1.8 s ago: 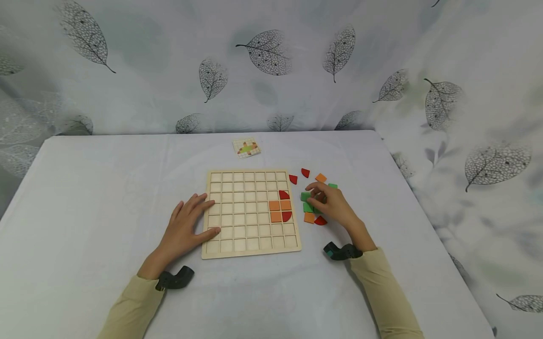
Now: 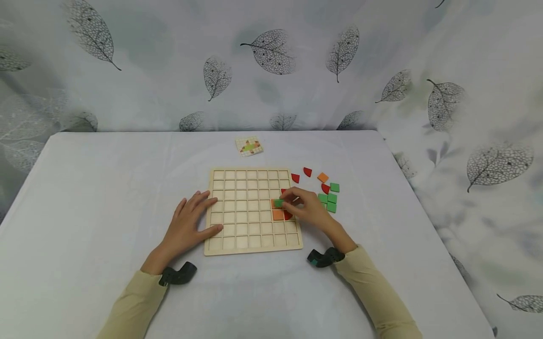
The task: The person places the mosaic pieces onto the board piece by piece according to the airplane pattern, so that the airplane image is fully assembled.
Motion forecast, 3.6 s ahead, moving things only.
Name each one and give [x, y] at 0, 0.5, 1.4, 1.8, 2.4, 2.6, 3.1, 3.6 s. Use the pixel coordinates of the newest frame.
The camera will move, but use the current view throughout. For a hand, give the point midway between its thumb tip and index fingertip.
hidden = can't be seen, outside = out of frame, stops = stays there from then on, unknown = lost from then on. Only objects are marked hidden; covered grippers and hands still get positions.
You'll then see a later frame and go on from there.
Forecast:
green square tile: [279, 203] [271, 203] [265, 205] stops
right hand: [283, 202] [276, 202] [269, 207] [270, 209] [274, 210] [275, 210] [285, 211] [292, 212]

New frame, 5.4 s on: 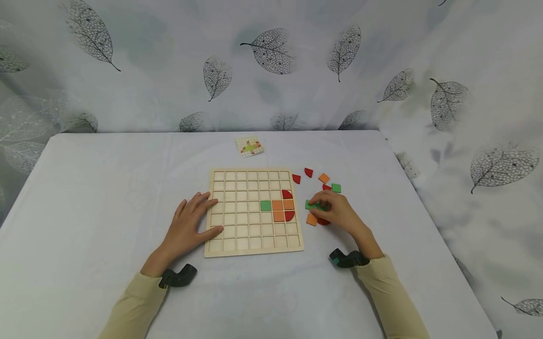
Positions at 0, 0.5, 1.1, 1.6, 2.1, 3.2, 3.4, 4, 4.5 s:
green square tile: [310, 204] [309, 206] [304, 208] [298, 212] [291, 213] [270, 217] [268, 218] stops
right hand: [312, 209] [312, 210] [307, 212] [301, 216] [294, 217] [273, 221] stops

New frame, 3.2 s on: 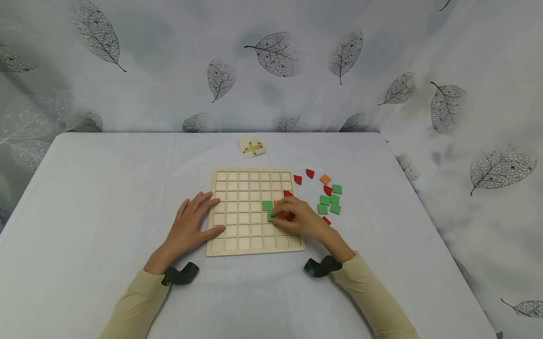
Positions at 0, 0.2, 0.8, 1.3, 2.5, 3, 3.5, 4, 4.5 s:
right hand: [275, 221] [272, 222] [271, 223] [273, 220] [297, 216] [309, 213] [317, 212] [322, 213] [322, 214]

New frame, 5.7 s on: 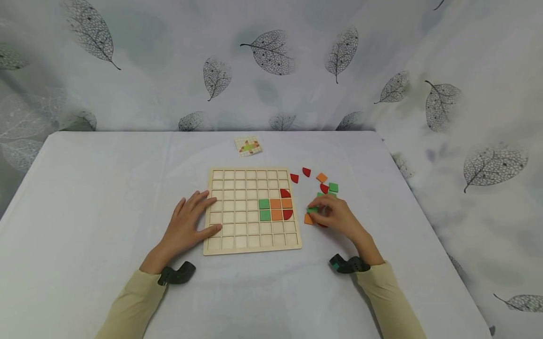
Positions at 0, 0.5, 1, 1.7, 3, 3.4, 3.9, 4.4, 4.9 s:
green square tile: [312, 210] [305, 210] [295, 209] [281, 209] [260, 208] [255, 206] stops
right hand: [313, 212] [305, 213] [295, 211] [280, 213] [260, 211] [255, 210] [255, 210] [255, 210] [258, 213]

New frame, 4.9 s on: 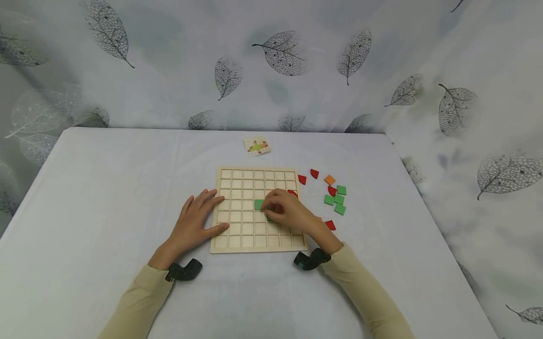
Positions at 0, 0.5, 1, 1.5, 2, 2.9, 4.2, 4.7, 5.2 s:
green square tile: [329, 200] [329, 200] [329, 200] hidden hidden [329, 200] [322, 205] [316, 207] [309, 209]
right hand: [266, 213] [276, 212] [290, 209] [301, 207] [313, 204] [327, 201] [324, 207] [317, 209] [310, 211]

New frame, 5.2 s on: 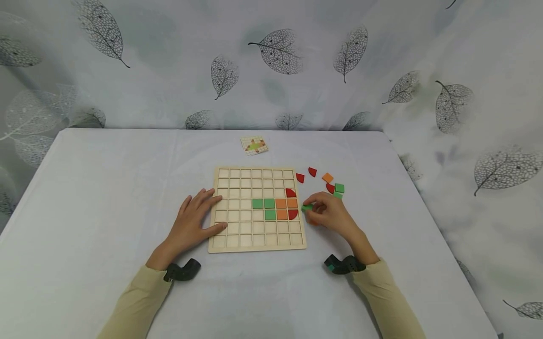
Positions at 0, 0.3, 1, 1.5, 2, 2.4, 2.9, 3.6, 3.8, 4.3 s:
green square tile: [307, 207] [302, 208] [289, 210] [280, 213] [269, 214] [262, 215] stops
right hand: [308, 210] [302, 210] [289, 213] [280, 215] [269, 216] [263, 218] [259, 220] [260, 220] [262, 220] [272, 218]

